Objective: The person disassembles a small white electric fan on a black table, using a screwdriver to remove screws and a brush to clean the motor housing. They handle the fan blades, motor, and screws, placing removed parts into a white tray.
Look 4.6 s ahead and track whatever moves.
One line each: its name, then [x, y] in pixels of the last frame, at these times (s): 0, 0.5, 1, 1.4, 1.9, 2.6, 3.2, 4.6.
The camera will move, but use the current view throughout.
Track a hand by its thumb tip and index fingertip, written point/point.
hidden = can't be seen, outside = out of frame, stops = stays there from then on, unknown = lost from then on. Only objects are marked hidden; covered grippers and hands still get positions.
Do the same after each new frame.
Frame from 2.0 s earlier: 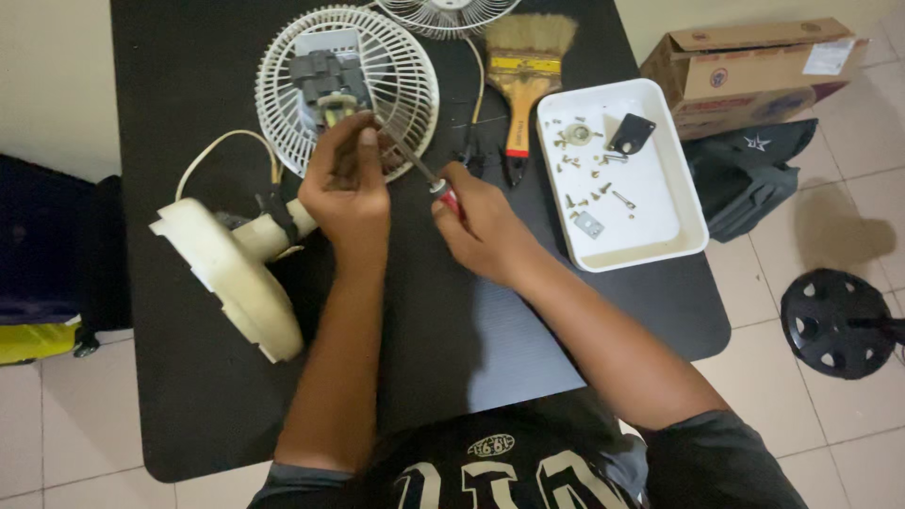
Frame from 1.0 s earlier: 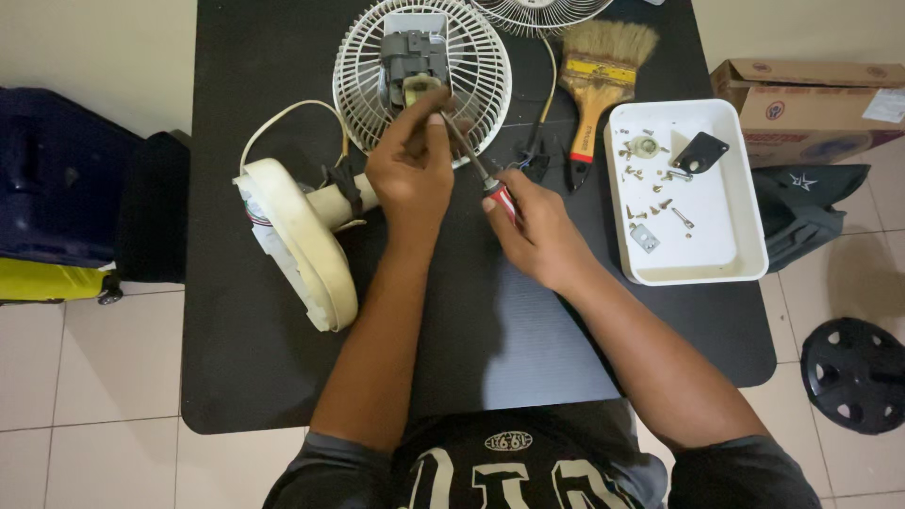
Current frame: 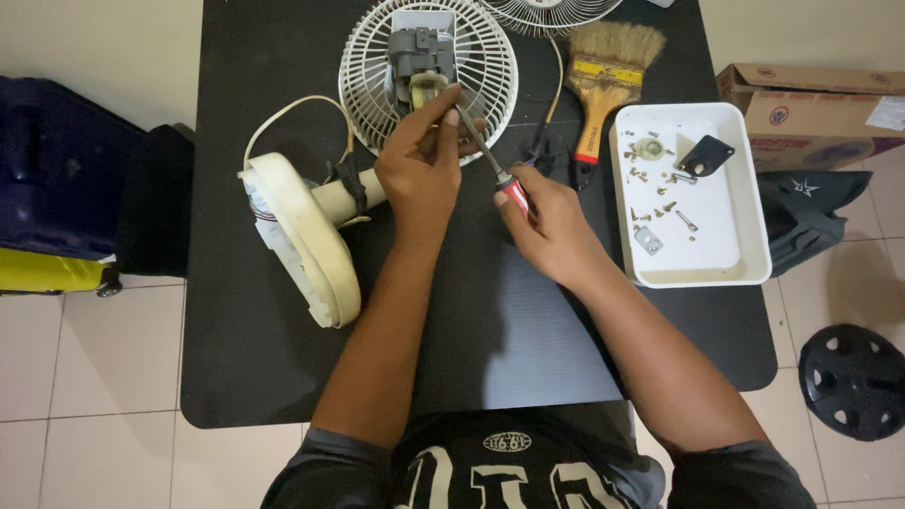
flag-pattern screwdriver: [506, 181] [506, 182] [506, 179] [486, 193] [467, 200] [459, 203] [445, 188] [452, 185]
left hand: [454, 114]/[457, 90] [451, 114]/[453, 90] [452, 116]/[457, 94] [455, 116]/[450, 100] [439, 114]/[441, 97] [438, 120]/[428, 103] [427, 112]/[415, 94] [434, 112]/[426, 88]
right hand: [501, 198]/[504, 182] [500, 197]/[503, 180] [501, 195]/[505, 180] [479, 204]/[486, 212] [464, 209]/[454, 215] [455, 210]/[449, 221] [444, 193]/[435, 203] [452, 186]/[440, 198]

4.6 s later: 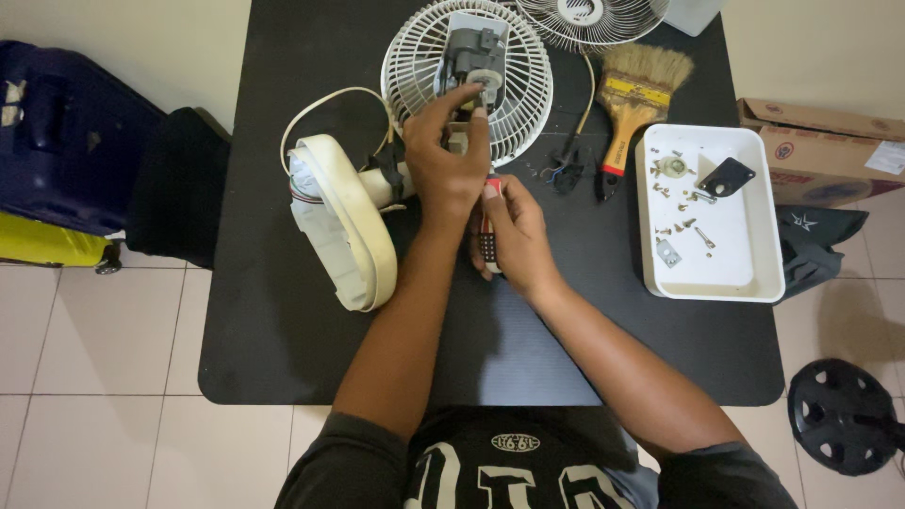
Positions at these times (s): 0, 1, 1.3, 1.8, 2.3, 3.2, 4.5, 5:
flag-pattern screwdriver: [489, 187] [502, 179] [506, 176] [511, 178] [506, 174] [505, 175] [501, 184] [499, 182]
left hand: [479, 114]/[475, 90] [471, 116]/[486, 68] [471, 101]/[479, 62] [478, 100]/[484, 66] [490, 115]/[480, 65] [482, 110]/[490, 68] [482, 81]/[484, 74] [480, 84]/[485, 70]
right hand: [490, 187]/[475, 198] [499, 187]/[488, 196] [491, 199]/[513, 193] [512, 192]/[502, 192] [503, 201]/[503, 196] [509, 200]/[501, 205] [502, 208]/[492, 212] [494, 209]/[485, 224]

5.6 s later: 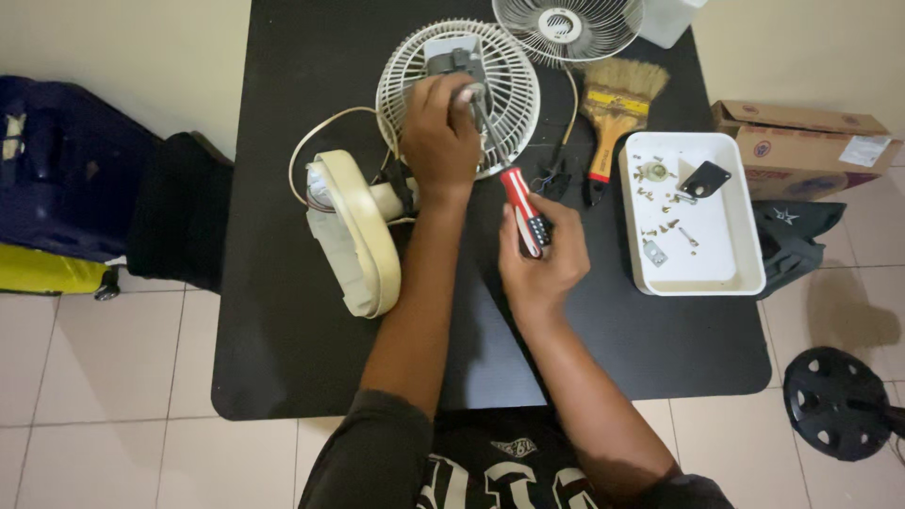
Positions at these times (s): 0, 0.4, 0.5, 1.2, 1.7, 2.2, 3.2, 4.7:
left hand: [463, 86]/[465, 80] [460, 92]/[461, 81] [462, 90]/[462, 80] [458, 88]/[460, 81] [455, 90]/[459, 82] [457, 91]/[461, 83] [456, 86]/[448, 81] [450, 85]/[439, 89]
right hand: [512, 207]/[535, 200] [503, 213]/[524, 197] [500, 206]/[518, 195] [525, 198]/[524, 209] [520, 203]/[526, 209] [524, 202]/[521, 216] [504, 211]/[533, 211] [521, 194]/[502, 219]

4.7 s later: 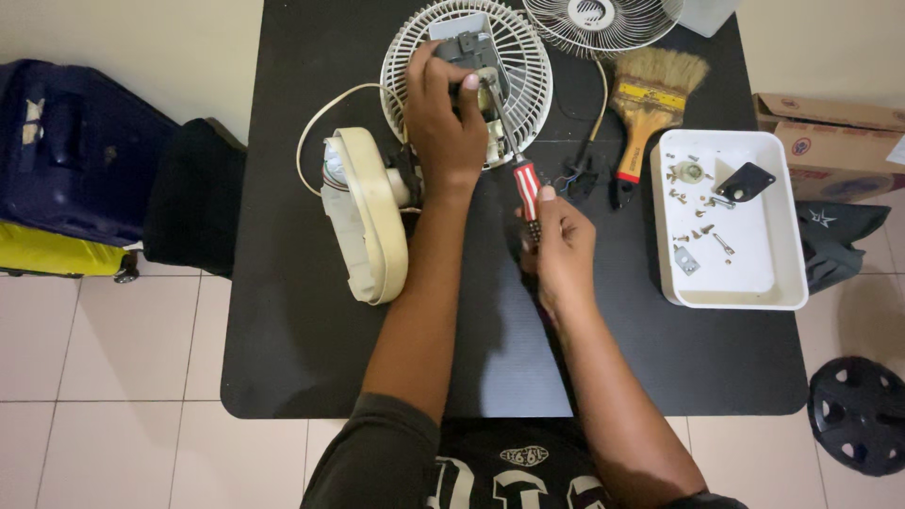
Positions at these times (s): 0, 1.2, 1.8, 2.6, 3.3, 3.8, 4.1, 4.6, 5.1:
left hand: [472, 72]/[460, 76] [471, 72]/[458, 77] [475, 70]/[460, 75] [478, 73]/[476, 65] [471, 81]/[452, 35] [454, 83]/[464, 32] [473, 69]/[464, 39] stops
right hand: [542, 189]/[521, 214] [526, 208]/[550, 206] [561, 188]/[528, 208] [531, 189]/[518, 202] [524, 191]/[523, 206] [532, 190]/[512, 219] [526, 200]/[518, 211] [524, 193]/[524, 194] [522, 193]/[517, 209]

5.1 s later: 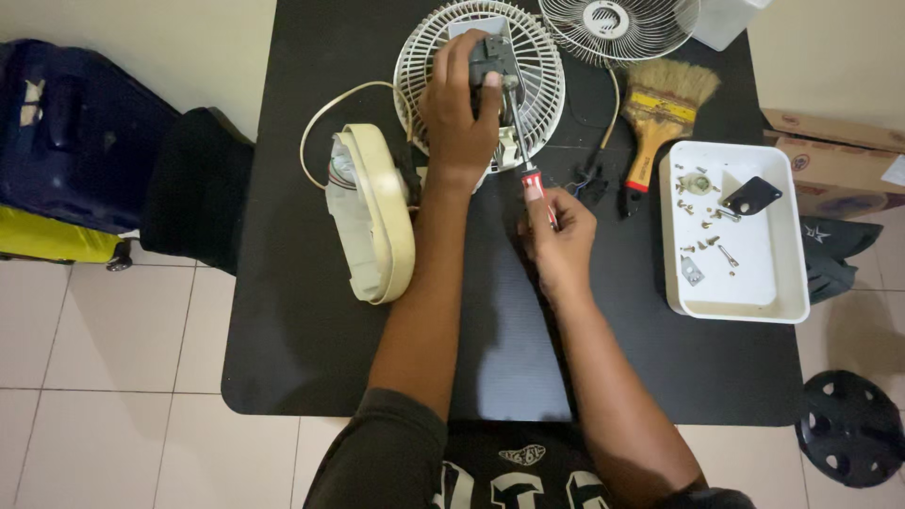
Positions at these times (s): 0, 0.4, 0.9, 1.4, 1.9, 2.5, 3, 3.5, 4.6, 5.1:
flag-pattern screwdriver: [530, 174] [537, 169] [533, 167] [537, 169] [531, 175] [527, 183] [553, 184] [574, 192] [563, 214] [563, 214]
wooden-handled paintbrush: [658, 124] [658, 124] [658, 124] [658, 124] [658, 124] [658, 124] [658, 124] [658, 124] [660, 117] [642, 134]
left hand: [493, 71]/[480, 34] [491, 60]/[474, 36] [496, 76]/[501, 65] [489, 82]/[488, 79] [482, 79]/[486, 51] [500, 84]/[500, 71] [497, 81]/[491, 74] [525, 118]/[553, 115] [565, 173]/[577, 160] [554, 172]/[509, 112]
right hand: [530, 194]/[525, 209] [535, 200]/[551, 182] [531, 199]/[545, 183] [535, 199]/[551, 182] [527, 195]/[542, 187] [525, 205]/[519, 219] [556, 209]/[563, 202] [560, 215]/[576, 193] [629, 159]/[643, 150] [700, 176]/[689, 163]

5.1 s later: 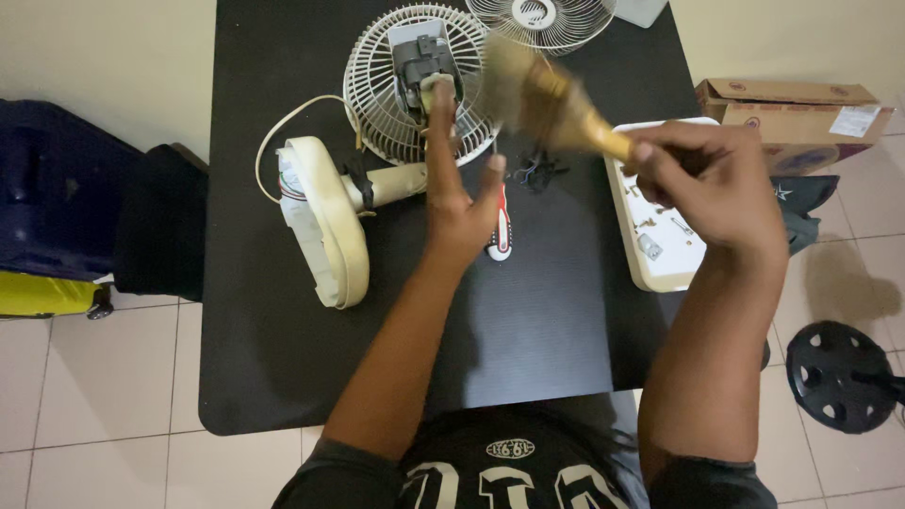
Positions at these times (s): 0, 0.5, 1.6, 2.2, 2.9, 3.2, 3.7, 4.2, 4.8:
wooden-handled paintbrush: [568, 116] [556, 148] [554, 132] [549, 130] [565, 142] [658, 118] [670, 105] [636, 102] [600, 103]
white plastic parts tray: [667, 226] [667, 226] [683, 187] [683, 137] [695, 129] stops
left hand: [495, 165]/[439, 111] [480, 160]/[466, 135] [479, 170]/[457, 171] [476, 171]/[448, 176] [489, 176]/[464, 158] [492, 173]/[495, 156] [537, 206]/[505, 216] [514, 191]/[523, 189] [515, 189]/[515, 182]
right hand: [639, 150]/[628, 139] [637, 128]/[614, 130] [606, 180]/[613, 170] [607, 122]/[614, 119] [665, 94]/[626, 100] [732, 122]/[744, 117] [688, 117]/[681, 121] [631, 131]/[626, 124] [569, 178]/[579, 135]

